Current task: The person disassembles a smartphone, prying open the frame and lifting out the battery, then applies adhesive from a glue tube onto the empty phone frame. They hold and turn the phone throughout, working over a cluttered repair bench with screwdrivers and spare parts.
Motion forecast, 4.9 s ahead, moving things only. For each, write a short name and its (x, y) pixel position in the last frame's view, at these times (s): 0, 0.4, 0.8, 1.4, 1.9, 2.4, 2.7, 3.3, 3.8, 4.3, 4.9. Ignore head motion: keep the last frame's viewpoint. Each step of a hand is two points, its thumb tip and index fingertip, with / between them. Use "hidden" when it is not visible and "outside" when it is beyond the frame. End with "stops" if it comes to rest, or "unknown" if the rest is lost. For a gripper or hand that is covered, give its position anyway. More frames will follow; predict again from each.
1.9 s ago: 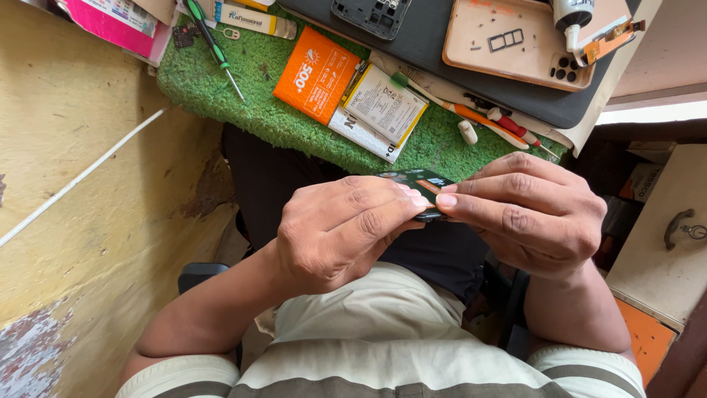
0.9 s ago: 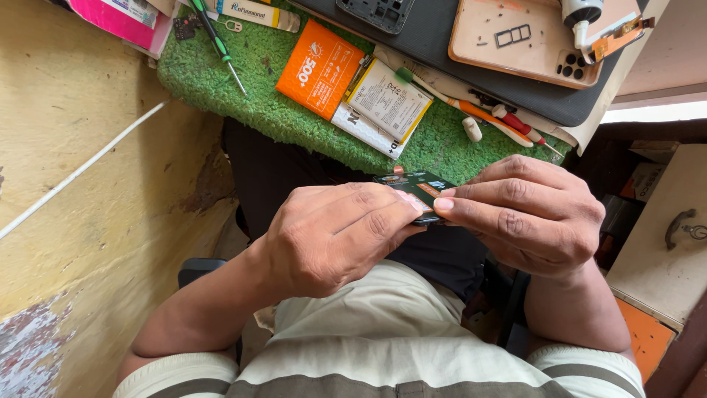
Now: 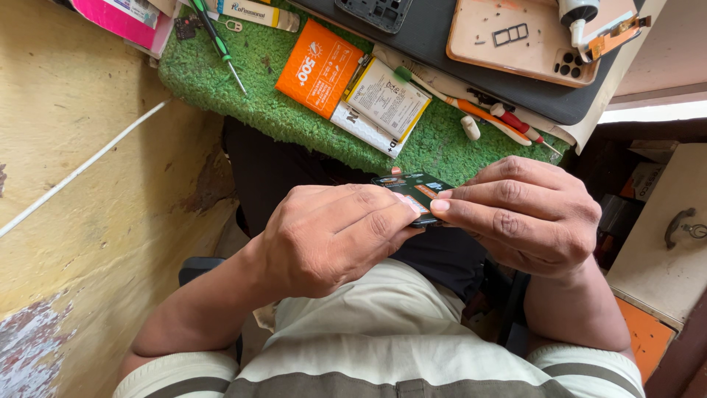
opened smartphone with orange flex cables: (416, 195) (450, 132) (381, 149) (387, 163) (400, 168) (425, 155) (417, 159) (413, 166) (419, 172) (417, 170) (405, 156)
left hand: (412, 229)/(410, 207) (374, 238)/(405, 86) (410, 205)/(376, 82) (336, 166)/(407, 127) (342, 155)/(420, 140) (408, 223)/(361, 191) (433, 194)/(426, 169) (403, 233)/(412, 212) (405, 229)/(406, 210) (399, 234)/(405, 210) (392, 223)/(402, 207)
right hand: (453, 203)/(439, 197) (528, 113)/(533, 95) (469, 145)/(468, 138) (466, 186)/(485, 167) (464, 191)/(491, 178) (483, 176)/(507, 161) (467, 180)/(487, 167) (464, 222)/(474, 190) (455, 232)/(465, 198) (452, 226)/(465, 198) (441, 212)/(457, 183)

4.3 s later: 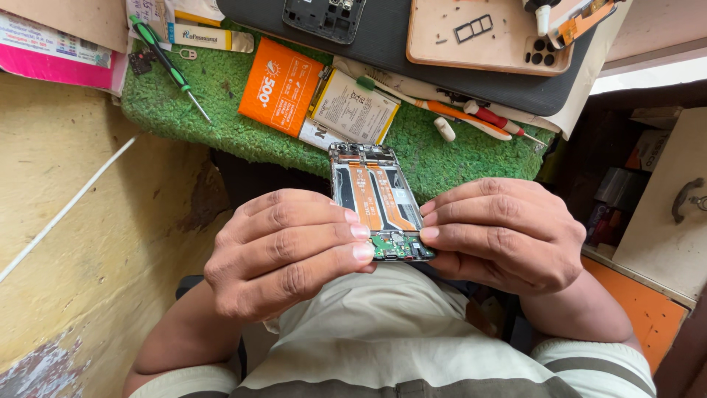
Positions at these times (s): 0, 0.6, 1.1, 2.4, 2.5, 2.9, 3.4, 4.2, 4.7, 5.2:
opened smartphone with orange flex cables: (377, 198) (366, 181) (336, 124) (351, 113) (353, 114) (352, 113) (353, 112) (354, 117) (314, 156) (324, 189)
left hand: (363, 267)/(363, 245) (357, 254)/(363, 240) (346, 198)/(359, 186) (334, 185)/(322, 90) (333, 184)/(321, 90) (335, 180)/(326, 89) (332, 189)/(330, 102) (398, 273)/(387, 156) (296, 230)/(206, 54) (252, 220)/(267, 87)
right hand: (420, 251)/(429, 223) (413, 232)/(426, 201) (423, 188)/(414, 125) (418, 132)/(420, 109) (416, 131)/(420, 110) (415, 133)/(419, 111) (417, 130)/(421, 105) (448, 160)/(458, 125) (424, 190)/(429, 153) (415, 247)/(429, 186)

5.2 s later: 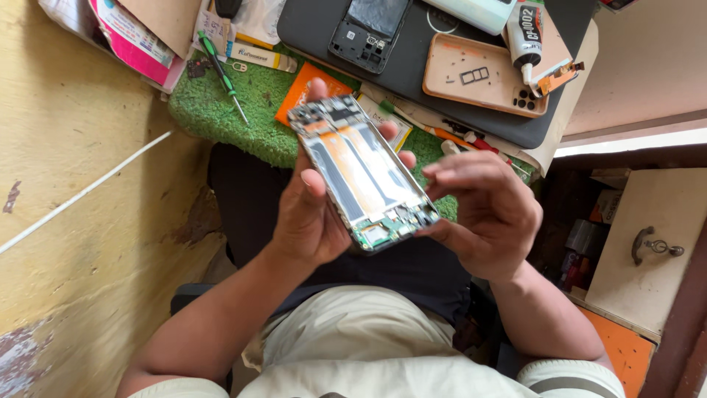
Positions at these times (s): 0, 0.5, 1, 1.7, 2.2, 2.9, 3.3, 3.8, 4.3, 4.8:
opened smartphone with orange flex cables: (360, 172) (389, 193) (400, 188) (387, 207) (388, 213) stops
left hand: (307, 182)/(320, 91) (335, 184)/(370, 139) (389, 253)/(316, 154) (389, 270)/(401, 252) (385, 257)/(397, 246) (386, 264)/(397, 251) (383, 271)/(397, 253) (386, 266)/(394, 252) (384, 270)/(396, 253) (386, 262)/(392, 251)
right hand: (433, 227)/(447, 176) (442, 218)/(455, 207) (459, 205)/(465, 204) (432, 257)/(436, 230) (431, 260)/(433, 235) (424, 257)/(430, 241) (420, 253)/(427, 240) stops

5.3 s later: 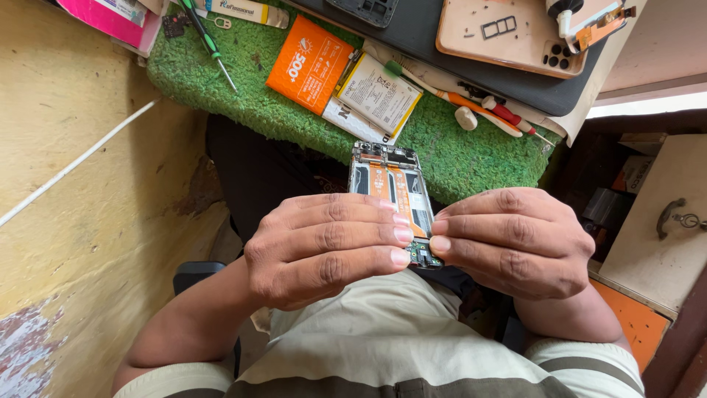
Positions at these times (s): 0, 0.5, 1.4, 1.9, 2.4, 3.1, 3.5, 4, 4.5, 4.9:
opened smartphone with orange flex cables: (391, 200) (390, 202) (390, 203) (389, 201) (386, 191) (345, 132) (373, 94) (365, 149) (330, 151) (334, 152)
left hand: (392, 256)/(399, 247) (391, 257)/(397, 247) (394, 258)/(401, 247) (394, 261)/(398, 248) (385, 244)/(397, 234) (364, 245)/(397, 220) (390, 249)/(402, 229) (386, 243)/(373, 104) (368, 239)/(286, 71) (360, 222)/(237, 58)
right hand: (439, 241)/(443, 234) (434, 244)/(438, 233) (434, 242)/(439, 232) (429, 242)/(438, 232) (438, 223)/(434, 222) (418, 211)/(401, 153) (446, 161)/(437, 108) (449, 179)/(454, 141) (443, 179)/(442, 168) (441, 193)/(441, 176)

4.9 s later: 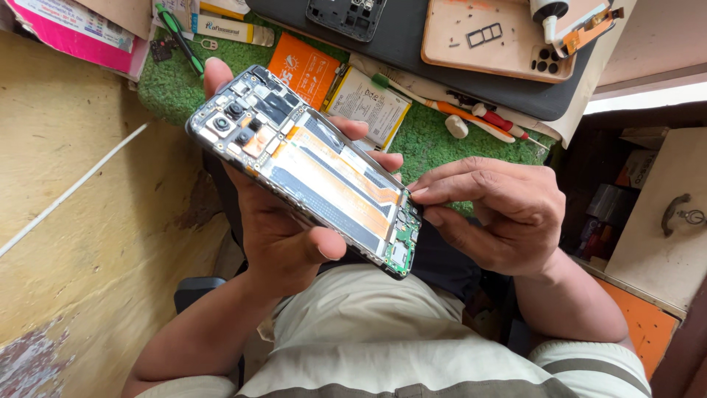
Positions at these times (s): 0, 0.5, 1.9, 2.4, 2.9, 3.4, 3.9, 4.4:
opened smartphone with orange flex cables: (315, 175) (315, 177) (329, 171) (318, 138) (332, 158) (351, 135) (361, 115) (362, 120)
left hand: (334, 255)/(215, 86) (328, 254)/(214, 89) (283, 202)/(294, 92) (345, 178)/(233, 80) (368, 222)/(250, 97) (371, 219)/(294, 61) (373, 181)/(297, 28) (374, 180)/(294, 35)
right hand: (429, 208)/(427, 191) (423, 209)/(422, 192) (413, 216)/(424, 196) (385, 253)/(393, 166) (410, 171)/(409, 163) (405, 162)/(403, 152) (400, 152)/(398, 145) (398, 155)/(397, 148)

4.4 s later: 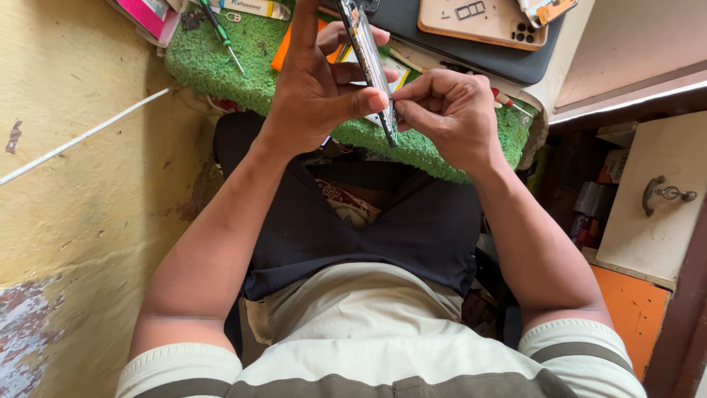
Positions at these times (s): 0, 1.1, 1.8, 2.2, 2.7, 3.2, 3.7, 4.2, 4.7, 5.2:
opened smartphone with orange flex cables: (369, 61) (362, 61) (363, 66) (337, 50) (333, 49) (337, 54) (342, 60) (341, 60) (334, 64) (330, 68)
left hand: (380, 103)/outside (378, 104)/outside (383, 113)/outside (342, 82)/outside (350, 98)/outside (351, 99)/(267, 2) (362, 101)/outside (360, 102)/(267, 1) (356, 109)/(309, 20) (354, 120)/(305, 24)
right hand: (399, 103)/(398, 99) (403, 104)/(400, 100) (405, 107)/(403, 101) (417, 92)/(408, 80) (393, 132)/(426, 43) (389, 142)/(424, 39) (395, 139)/(428, 32) (393, 141)/(450, 46) (396, 142)/(440, 70) (396, 141)/(423, 72)

